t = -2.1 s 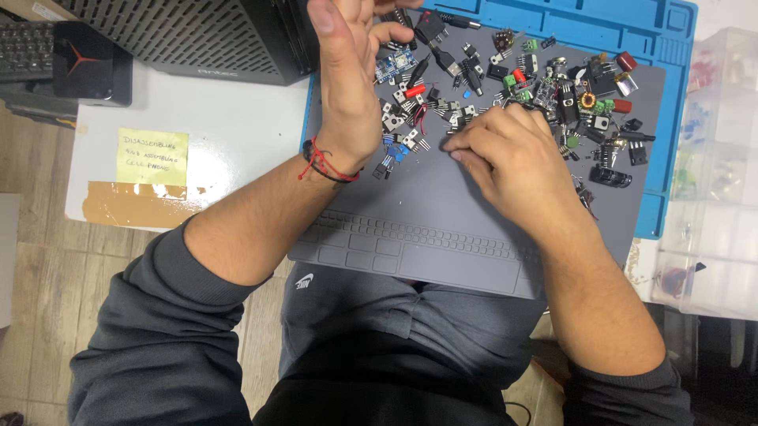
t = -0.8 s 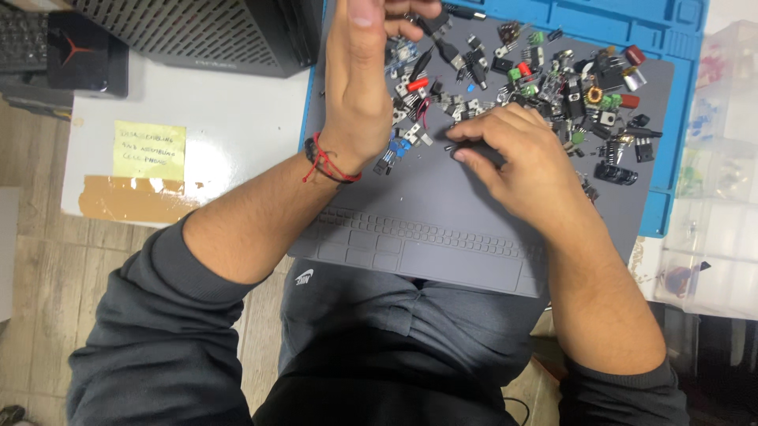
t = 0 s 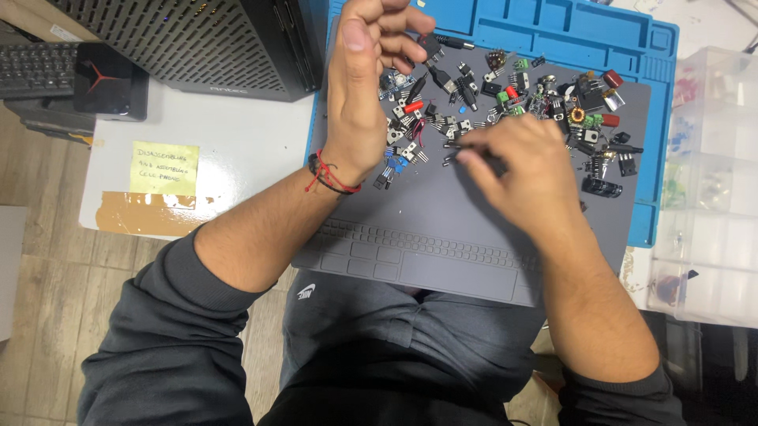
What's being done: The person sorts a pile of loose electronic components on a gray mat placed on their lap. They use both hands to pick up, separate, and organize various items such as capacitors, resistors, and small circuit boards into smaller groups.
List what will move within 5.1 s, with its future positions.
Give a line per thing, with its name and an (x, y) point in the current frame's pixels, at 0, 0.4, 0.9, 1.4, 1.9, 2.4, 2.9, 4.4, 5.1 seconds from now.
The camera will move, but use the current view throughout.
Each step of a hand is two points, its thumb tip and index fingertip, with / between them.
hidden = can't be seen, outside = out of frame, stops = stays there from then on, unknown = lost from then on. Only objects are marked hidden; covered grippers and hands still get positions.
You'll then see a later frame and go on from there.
small glass fuse with metal caps: (451, 146) (450, 148) (449, 151) (450, 151) (452, 150) (452, 150) (450, 154) (467, 149) (471, 143)
left hand: (352, 32)/(406, 10) (294, 30)/outside (308, 27)/(389, 1) (445, 130)/(457, 124) (430, 105)/(457, 81) (435, 130)/(452, 126) (429, 119)/(450, 116) (461, 166)/(448, 149) (464, 155)/(456, 138)
right hand: (460, 155)/(465, 145) (450, 168)/(453, 136) (451, 162)/(451, 145) (456, 166)/(465, 146) (455, 164)/(463, 138) (469, 146)/(476, 138) (448, 169)/(456, 146) (465, 162)/(470, 141) (480, 147)/(488, 143)

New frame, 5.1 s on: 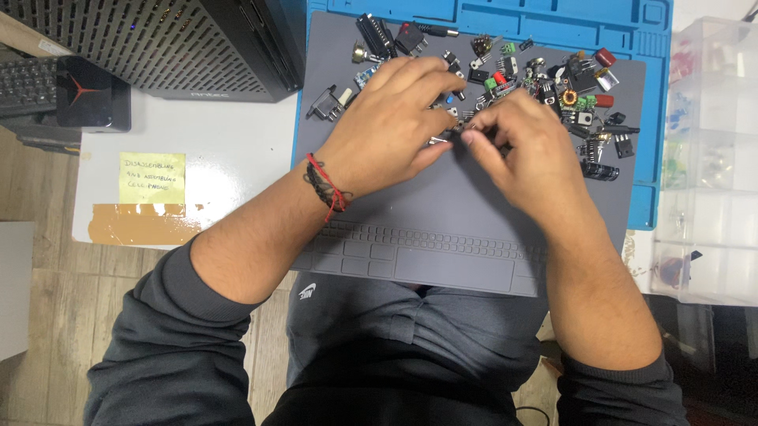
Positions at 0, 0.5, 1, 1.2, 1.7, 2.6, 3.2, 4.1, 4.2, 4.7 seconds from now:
small glass fuse with metal caps: (457, 133) (471, 117) (473, 119) (474, 119) (476, 121) (543, 78) (587, 50) (580, 59) stops
left hand: (450, 145)/(442, 128) (468, 122)/(469, 114) (471, 120)/(477, 118) (470, 121)/(478, 126) (470, 129)/(475, 133) (448, 77)/(466, 72) (444, 130)/(433, 140) (435, 119)/(425, 138) (433, 114)/(426, 143) (434, 110)/(428, 129)
right hand: (468, 136)/(475, 131) (479, 117)/(477, 106) (450, 137)/(476, 110) (462, 122)/(477, 107) (467, 120)/(482, 106) (484, 125)/(507, 102) (587, 60)/(589, 45) (568, 69)/(585, 47) (568, 68)/(585, 46) (560, 70)/(580, 48)

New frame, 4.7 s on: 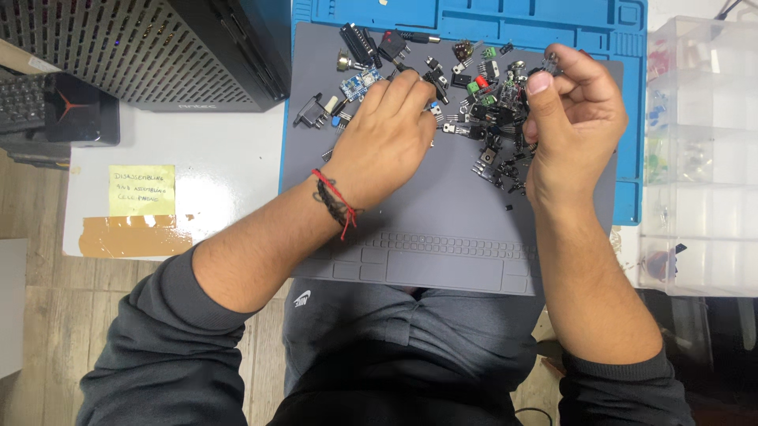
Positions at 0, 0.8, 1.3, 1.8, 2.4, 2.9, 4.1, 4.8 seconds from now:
small glass fuse: hidden hidden (454, 104) (458, 111) hidden hidden hidden (470, 164)
small glass fuse with metal caps: (551, 64) (492, 94) (466, 109) (464, 114) hidden hidden hidden hidden
left hand: (417, 116)/(412, 135) (439, 123)/(434, 119) (448, 108)/(456, 92) (453, 115)/(467, 108) (453, 115)/(465, 110) (448, 122)/(457, 123) (438, 105)/(438, 95) (461, 165)/(480, 133)
right hand: (536, 74)/(553, 53) (481, 100)/(502, 76) (457, 116)/(472, 91) (456, 121)/(465, 95) (449, 124)/(455, 96) (455, 127)/(458, 101) outside (472, 163)/(465, 154)

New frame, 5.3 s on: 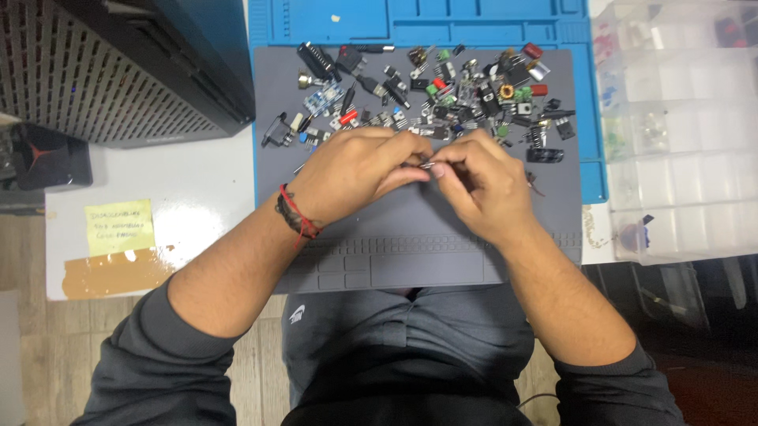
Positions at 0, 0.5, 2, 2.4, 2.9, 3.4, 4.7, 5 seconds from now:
black transistor with metal tab: (425, 131) (425, 131) (425, 131) (425, 131) (425, 131) (425, 131) (408, 131) (416, 131)
left hand: (425, 178)/(427, 150) (411, 142)/(396, 131) (411, 134)/(389, 139) (411, 133)/(392, 142) (414, 140)/(393, 146) (362, 94)/(355, 41) (366, 126)/(369, 119) (358, 128)/(367, 121)
right hand: (433, 163)/(433, 161) (433, 165)/(444, 178) (516, 154)/(512, 147) (717, 129)/(708, 120) (687, 188)/(685, 146) (485, 95)/(526, 92) (409, 142)/(407, 124) (419, 133)/(415, 124)

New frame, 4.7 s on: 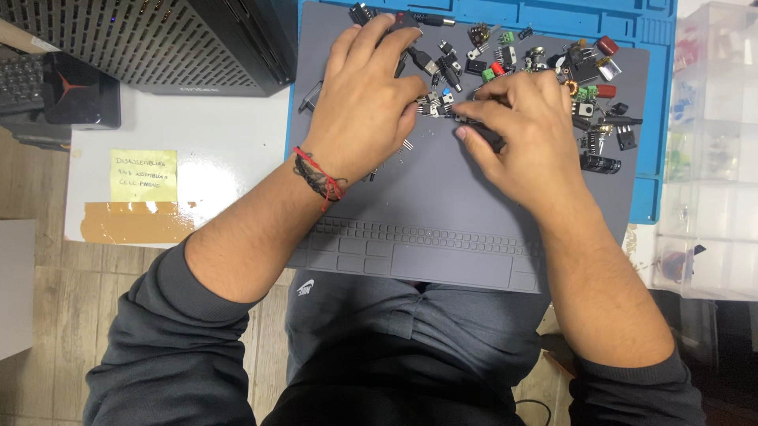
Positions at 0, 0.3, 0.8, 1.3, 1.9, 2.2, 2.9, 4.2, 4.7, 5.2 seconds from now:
black transistor with metal tab: (457, 116) (465, 118) (473, 106) stops
small black capacitor: hidden (450, 126) (450, 126) (450, 126) (462, 119) (468, 116) (471, 119) (478, 123) (528, 92) hidden
left hand: (413, 105)/(418, 97) (404, 105)/(415, 99) (434, 122)/(428, 119) (440, 118)/(426, 124) (453, 107)/(441, 106) (463, 124)/(451, 113) (466, 123)/(460, 123) (469, 117)/(456, 116) (350, 9)/outside outside
right hand: (457, 129)/(458, 108) (469, 120)/(466, 110) (479, 108)/(486, 103) (502, 92)/(498, 89) (478, 114)/(485, 97) (474, 112)/(477, 111) (481, 110)/(482, 110) (477, 121)/(490, 119) (550, 94)/(566, 92) (516, 91)/(517, 70)

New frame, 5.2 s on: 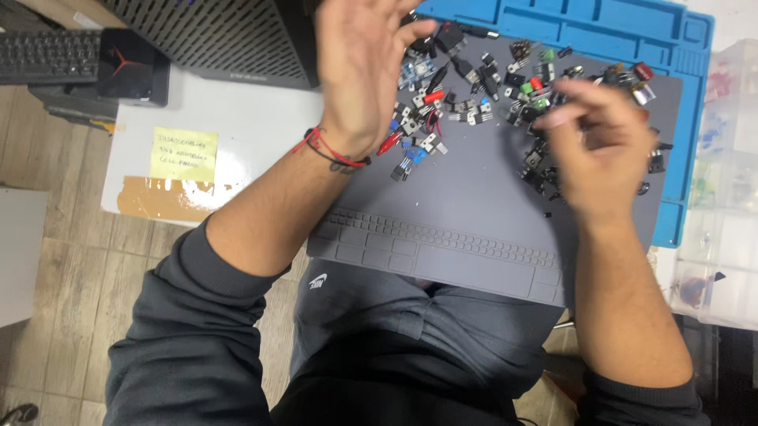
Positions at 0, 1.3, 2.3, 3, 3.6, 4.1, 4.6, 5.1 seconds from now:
three-legged transistor with metal tab: (484, 109) (484, 109) (481, 133) (480, 132) (464, 131) hidden hidden hidden
small black component with leads: hidden hidden hidden (483, 118) (518, 122) (537, 121) (566, 103) outside
left hand: outside (467, 126)/(456, 111) (476, 127)/(463, 103) (458, 109)/(451, 108) (459, 130)/(454, 121) (474, 128)/(480, 127) (460, 127)/(467, 130) (480, 116)/(485, 122)
right hand: (558, 109)/(561, 90) (568, 102)/(573, 94) (491, 130)/(502, 126) (486, 133)/(484, 118) (520, 126)/(525, 120) (544, 119)/(540, 115) (572, 108)/(567, 96) outside

